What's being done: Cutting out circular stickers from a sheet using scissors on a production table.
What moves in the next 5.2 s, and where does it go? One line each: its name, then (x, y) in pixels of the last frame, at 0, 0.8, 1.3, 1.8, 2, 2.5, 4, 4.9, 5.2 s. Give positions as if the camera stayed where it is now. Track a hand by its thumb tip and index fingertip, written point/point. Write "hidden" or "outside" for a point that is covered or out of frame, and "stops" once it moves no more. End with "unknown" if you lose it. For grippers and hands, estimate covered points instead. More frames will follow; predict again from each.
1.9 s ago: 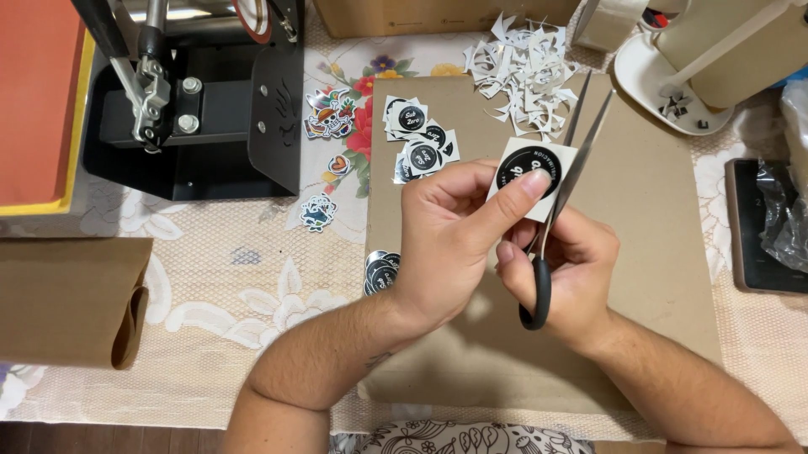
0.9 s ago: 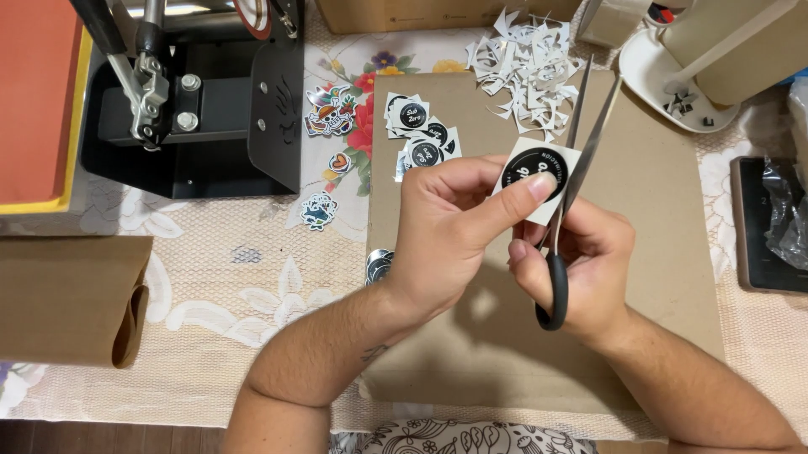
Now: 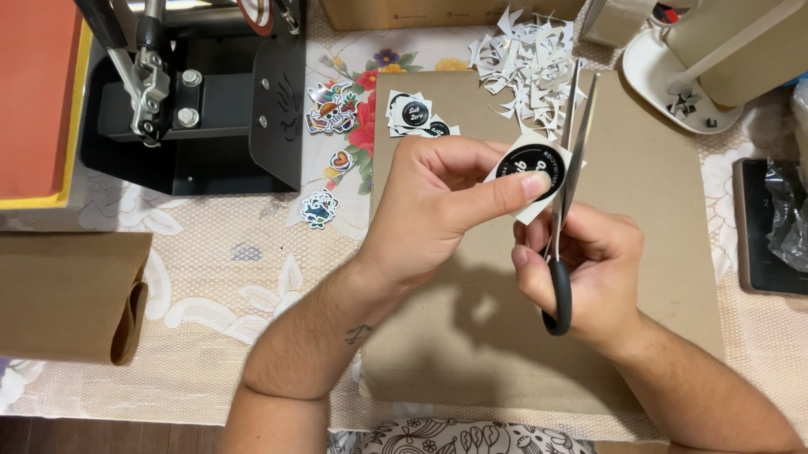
round black sticker on white backing: (529, 174) (527, 168) (532, 171) (530, 169) (528, 170) (519, 168) (523, 180) (516, 177) (508, 181)
left hand: (545, 182)/(544, 197) (543, 169)/(525, 223) (551, 172)/(536, 213) (548, 169)/(540, 213) (545, 170)/(537, 207) (533, 172)/(531, 168) (539, 174)/(532, 210) (527, 176)/(534, 161) (518, 183)/(528, 162)
right hand: (514, 246)/(539, 258) (510, 235)/(533, 249) (517, 230)/(538, 242) (514, 235)/(542, 248) (515, 236)/(539, 247) (514, 239)/(533, 250) (518, 239)/(535, 246) (511, 243)/(532, 256) (508, 251)/(526, 258)

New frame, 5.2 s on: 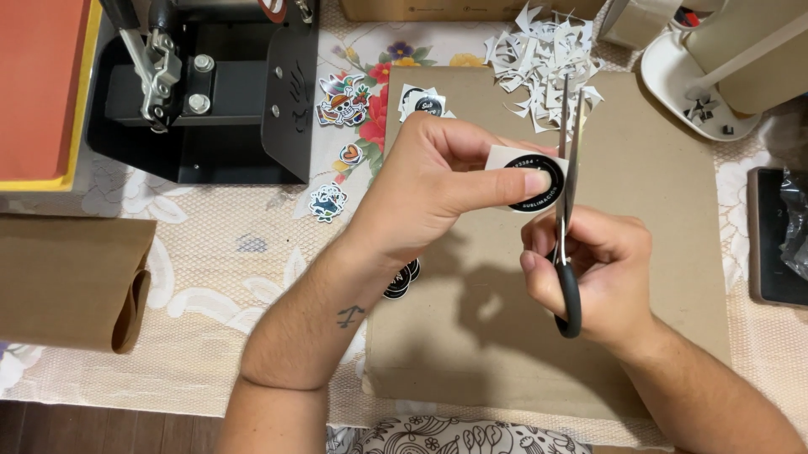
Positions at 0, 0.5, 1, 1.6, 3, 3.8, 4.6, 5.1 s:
black-handled scissors: (563, 217) (579, 201) (565, 203) stops
round black sticker on white backing: (532, 182) (550, 157) (539, 165) (535, 165) (536, 159) (543, 166) (539, 165) (532, 164)
left hand: (542, 184)/(553, 163) (571, 172)/(560, 201) (562, 171)/(544, 211) (558, 169)/(553, 188) (556, 172)/(550, 171) (562, 170)/(536, 211) (556, 172)/(550, 174) (547, 173)/(543, 167)
right hand: (524, 253)/(542, 261) (533, 234)/(554, 245) (522, 232)/(543, 241) (522, 233)/(544, 245) (528, 237)/(548, 250) (530, 231)/(549, 237) (529, 234)/(545, 239) (532, 239)/(546, 245)

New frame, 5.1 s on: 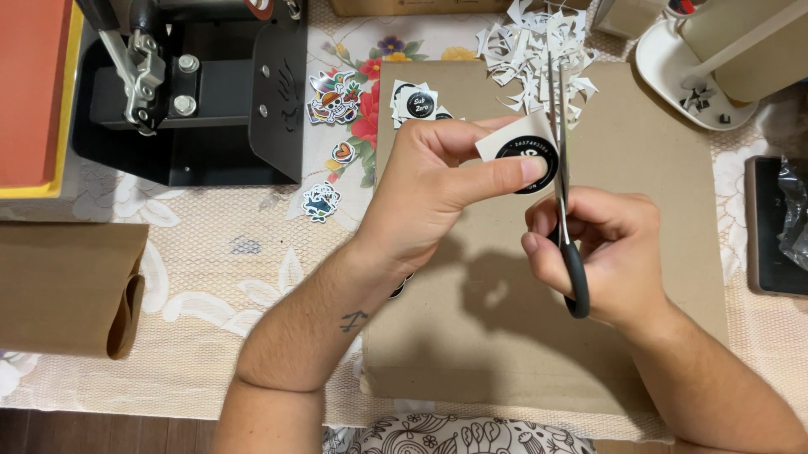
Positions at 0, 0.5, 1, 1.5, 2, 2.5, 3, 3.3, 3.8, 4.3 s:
black-handled scissors: (562, 195) (571, 173) (545, 172) (514, 147) (493, 150) (514, 188) (502, 183) (501, 181) (503, 185) (526, 212)
round black sticker on white backing: (524, 160) (521, 144) (533, 149) (491, 117) (469, 115) (502, 156) (491, 159) (489, 161) (490, 162) (520, 185)
curved white paper scrap: hidden hidden hidden (577, 198) (571, 192) (566, 199) (555, 213) (557, 213) hidden hidden
left hand: (539, 169)/(535, 163) (535, 150)/(544, 121) (546, 156)/(549, 167) (501, 127)/(500, 118) (479, 128)/(479, 119) (516, 167)/(505, 179) (507, 175)/(499, 174) (506, 175)/(497, 175) (505, 177)/(501, 174) (535, 198)/(537, 193)
right hand: (527, 236)/(542, 241) (532, 218)/(550, 230) (567, 228)/(519, 169) (579, 213)/(584, 191) (564, 189)/(571, 197) (563, 254)/(503, 195) (590, 211)/(589, 192) (566, 208)/(574, 201) (557, 110)/(583, 50) (557, 293)/(506, 203)

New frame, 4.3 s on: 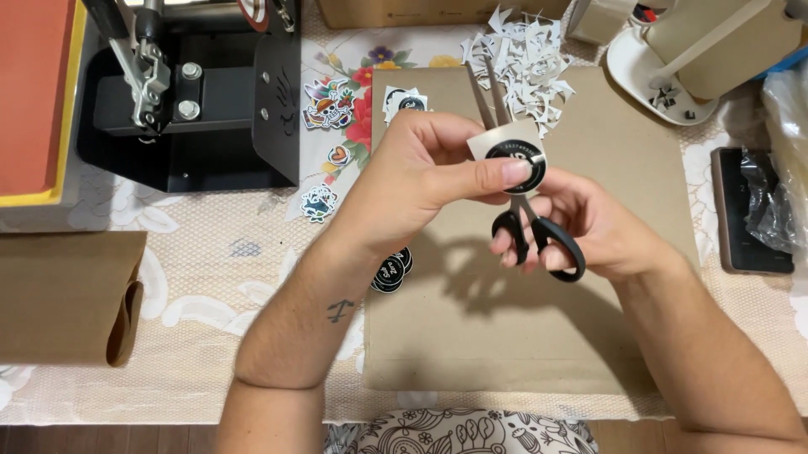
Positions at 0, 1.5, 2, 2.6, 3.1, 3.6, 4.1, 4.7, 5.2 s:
black-handled scissors: (516, 192) (561, 200) (553, 206) (552, 203) stops
round black sticker on white backing: (511, 163) (525, 157) (527, 160) (524, 156) (525, 157) (523, 154) stops
left hand: (525, 172)/(527, 171) (537, 166)/(538, 180) (539, 165)/(540, 176) (534, 162)/(535, 173) (537, 161)/(535, 176) (534, 158)/(534, 177) (534, 158)/(535, 173) (535, 159)/(533, 167) (530, 153)/(531, 158)
right hand: (549, 266)/(497, 190) (520, 254)/(521, 217) (511, 245)/(518, 227) (511, 241)/(517, 223) (511, 242)/(519, 224) (511, 239)/(518, 221) (510, 238)/(520, 227) (515, 236)/(520, 225) (517, 235)/(522, 226)

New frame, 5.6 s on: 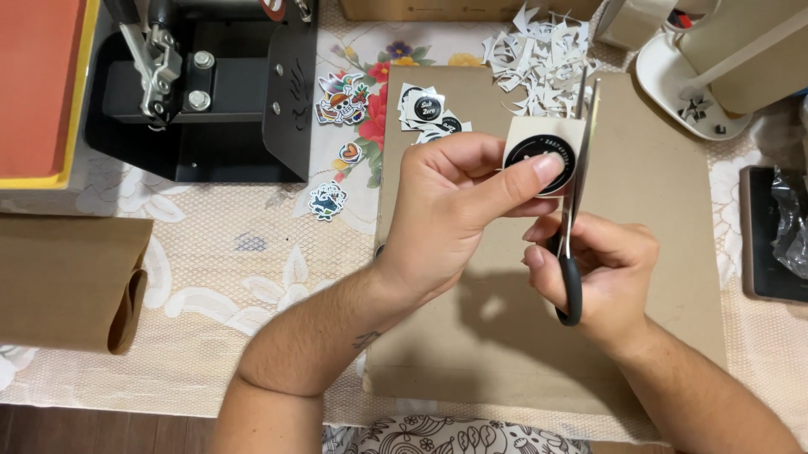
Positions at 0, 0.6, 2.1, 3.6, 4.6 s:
black-handled scissors: (571, 208) (563, 186) (564, 187) (568, 191) (567, 192)
round black sticker on white backing: (542, 160) (520, 146) (522, 140) (530, 157) (527, 157)
left hand: (550, 165)/(551, 169) (532, 148)/(529, 174) (527, 144)/(536, 142) (543, 157)/(541, 173) (537, 159)/(537, 164)
right hand: (529, 249)/(534, 243) (518, 233)/(528, 221) (521, 229)/(530, 222) (526, 231)/(532, 217) (525, 234)/(532, 224)

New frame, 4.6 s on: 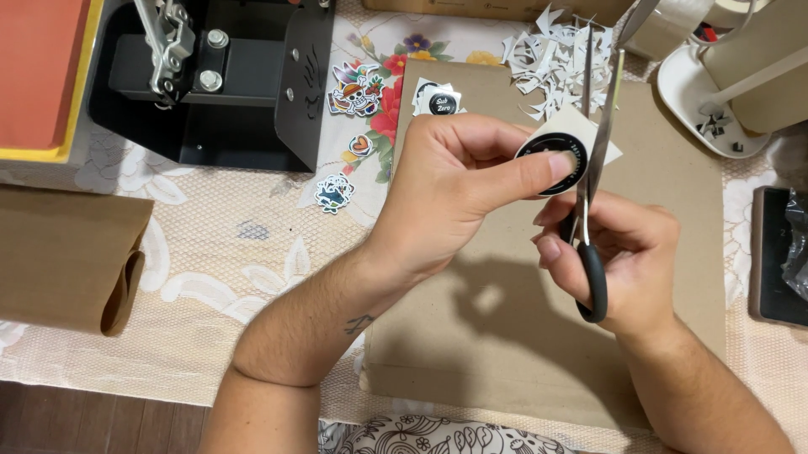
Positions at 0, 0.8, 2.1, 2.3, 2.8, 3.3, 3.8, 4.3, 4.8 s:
black-handled scissors: (586, 199) (589, 195) (585, 191) (573, 193) (576, 189) stops
round black sticker on white backing: (554, 160) (556, 153) (555, 136) (545, 139) (549, 143) (549, 140) (548, 136) (544, 130) (539, 124)
left hand: (565, 163)/(563, 168) (565, 152)/(559, 158) (562, 147)/(568, 145) (551, 144)/(553, 145) (557, 147)/(561, 152) (555, 144)/(558, 146) (554, 142)/(554, 141) (548, 136)/(548, 132) (541, 128)/(542, 128)

